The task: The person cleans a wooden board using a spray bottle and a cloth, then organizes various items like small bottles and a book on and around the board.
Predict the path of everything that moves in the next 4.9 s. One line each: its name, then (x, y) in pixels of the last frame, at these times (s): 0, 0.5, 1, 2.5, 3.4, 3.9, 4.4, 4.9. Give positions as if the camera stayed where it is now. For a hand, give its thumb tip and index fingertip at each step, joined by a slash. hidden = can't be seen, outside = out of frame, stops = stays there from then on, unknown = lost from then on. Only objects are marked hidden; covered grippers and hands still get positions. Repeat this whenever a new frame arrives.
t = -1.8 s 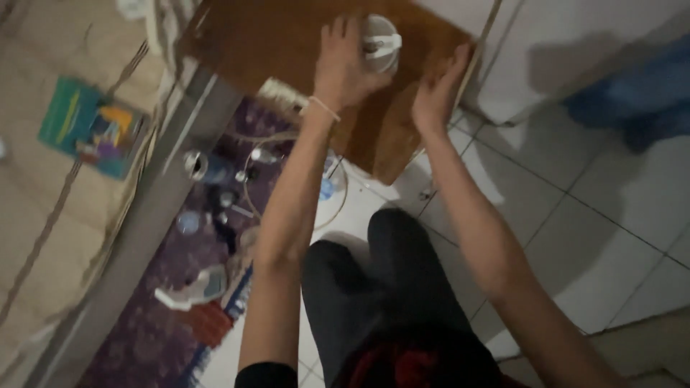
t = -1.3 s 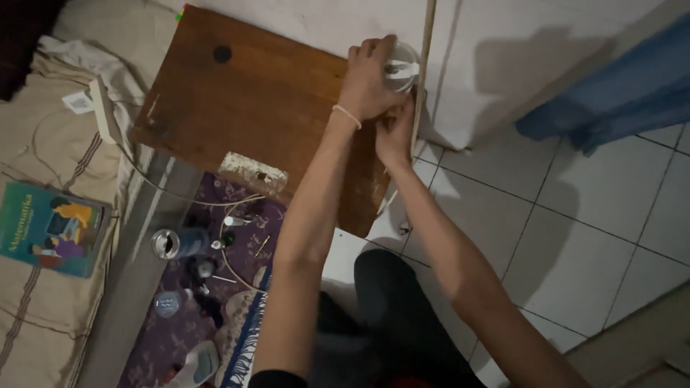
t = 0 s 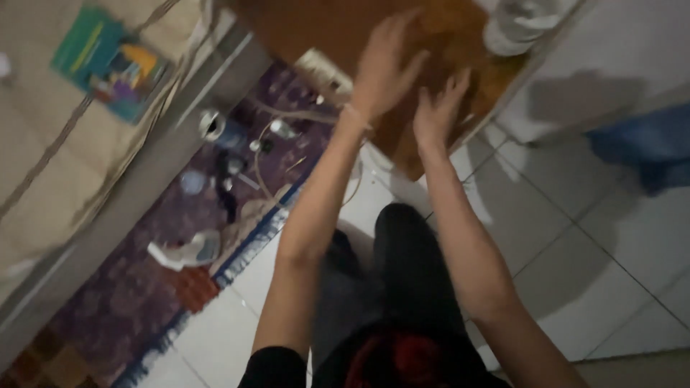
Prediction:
small white and blue bottle: (279, 127) (279, 127) (290, 129) outside outside stops
green and white tube: (289, 133) (289, 133) (295, 127) outside outside outside hidden hidden
left hand: (423, 55)/(419, 12) (264, 140)/(262, 137) (288, 131)/(286, 120) outside outside outside (312, 57)/(298, 54) (264, 154)/(257, 147)
right hand: (426, 91)/(469, 69) (307, 146)/(304, 138) (294, 129)/(293, 124) outside outside outside (330, 65)/(324, 69) (294, 150)/(283, 147)

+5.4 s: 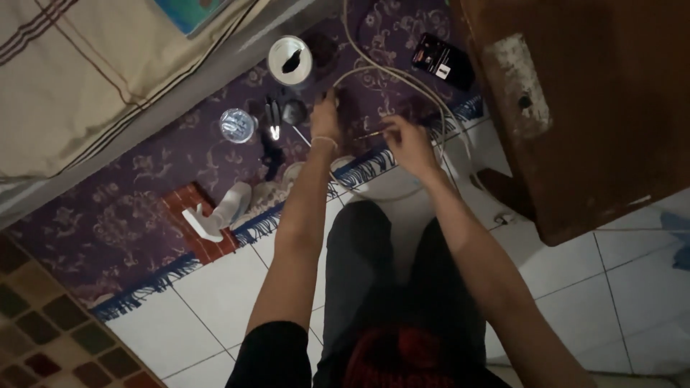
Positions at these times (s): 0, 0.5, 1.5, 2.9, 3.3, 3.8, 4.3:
dark dropper bottle with white cap: (333, 98) (368, 113) outside outside stops
left hand: (338, 120)/(337, 87) (370, 116)/(368, 91) outside outside (471, 150)/(479, 125) (320, 175)/(303, 164) (272, 130)/(235, 105)
right hand: (387, 134)/(383, 121) (415, 142)/(415, 117) outside outside (557, 182)/(553, 170) (412, 196)/(427, 164) (409, 179)/(416, 150)

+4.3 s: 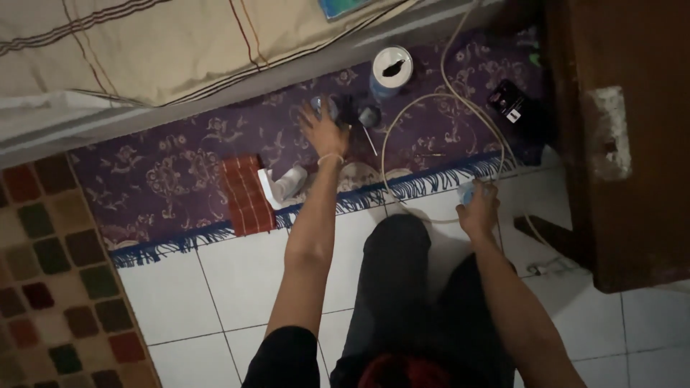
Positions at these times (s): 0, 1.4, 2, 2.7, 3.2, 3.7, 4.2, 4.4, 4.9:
clear water cup with blue-lettered lid: (322, 108) outside outside outside outside stops
clear water cup with light blue lid: (468, 193) outside outside outside outside outside stops
left hand: (346, 127)/(323, 96) outside outside outside outside outside (567, 194)/(575, 169) (486, 226)/(481, 201) (348, 190)/(340, 177)
right hand: (462, 205)/(475, 180) outside outside outside outside outside (603, 231)/(637, 211) (527, 242)/(551, 222) (422, 208)/(420, 186)

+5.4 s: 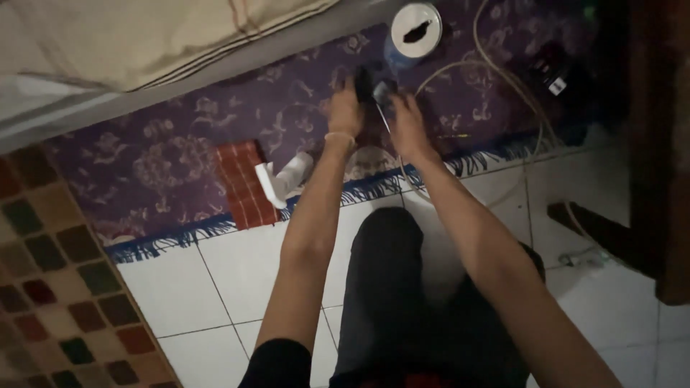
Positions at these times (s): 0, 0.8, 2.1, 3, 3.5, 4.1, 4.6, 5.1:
small black tool with metal tip: (363, 84) (367, 98) (617, 168) outside outside outside stops
small round grey case: (384, 93) (423, 115) outside outside outside outside stops
left hand: (361, 101)/(353, 74) (375, 101)/(363, 104) (625, 147)/(621, 146) outside outside outside (578, 144)/(583, 110) (375, 13)/outside
right hand: (394, 118)/(387, 91) (413, 122)/(421, 99) outside outside outside outside (589, 170)/(605, 138) (413, 31)/outside

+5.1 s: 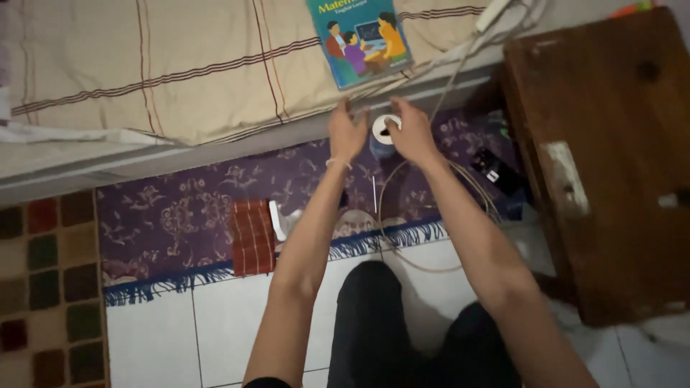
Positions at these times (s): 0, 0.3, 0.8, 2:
teal Matematika textbook: (359, 34) (360, 28) (358, 29) (299, 252)
left hand: (367, 108)/(350, 98) (354, 74)/(333, 74) (353, 62)/(342, 69) (254, 292)/(252, 262)
right hand: (388, 117)/(391, 96) (393, 68)/(405, 46) (396, 61)/(404, 51) (338, 265)/(345, 230)

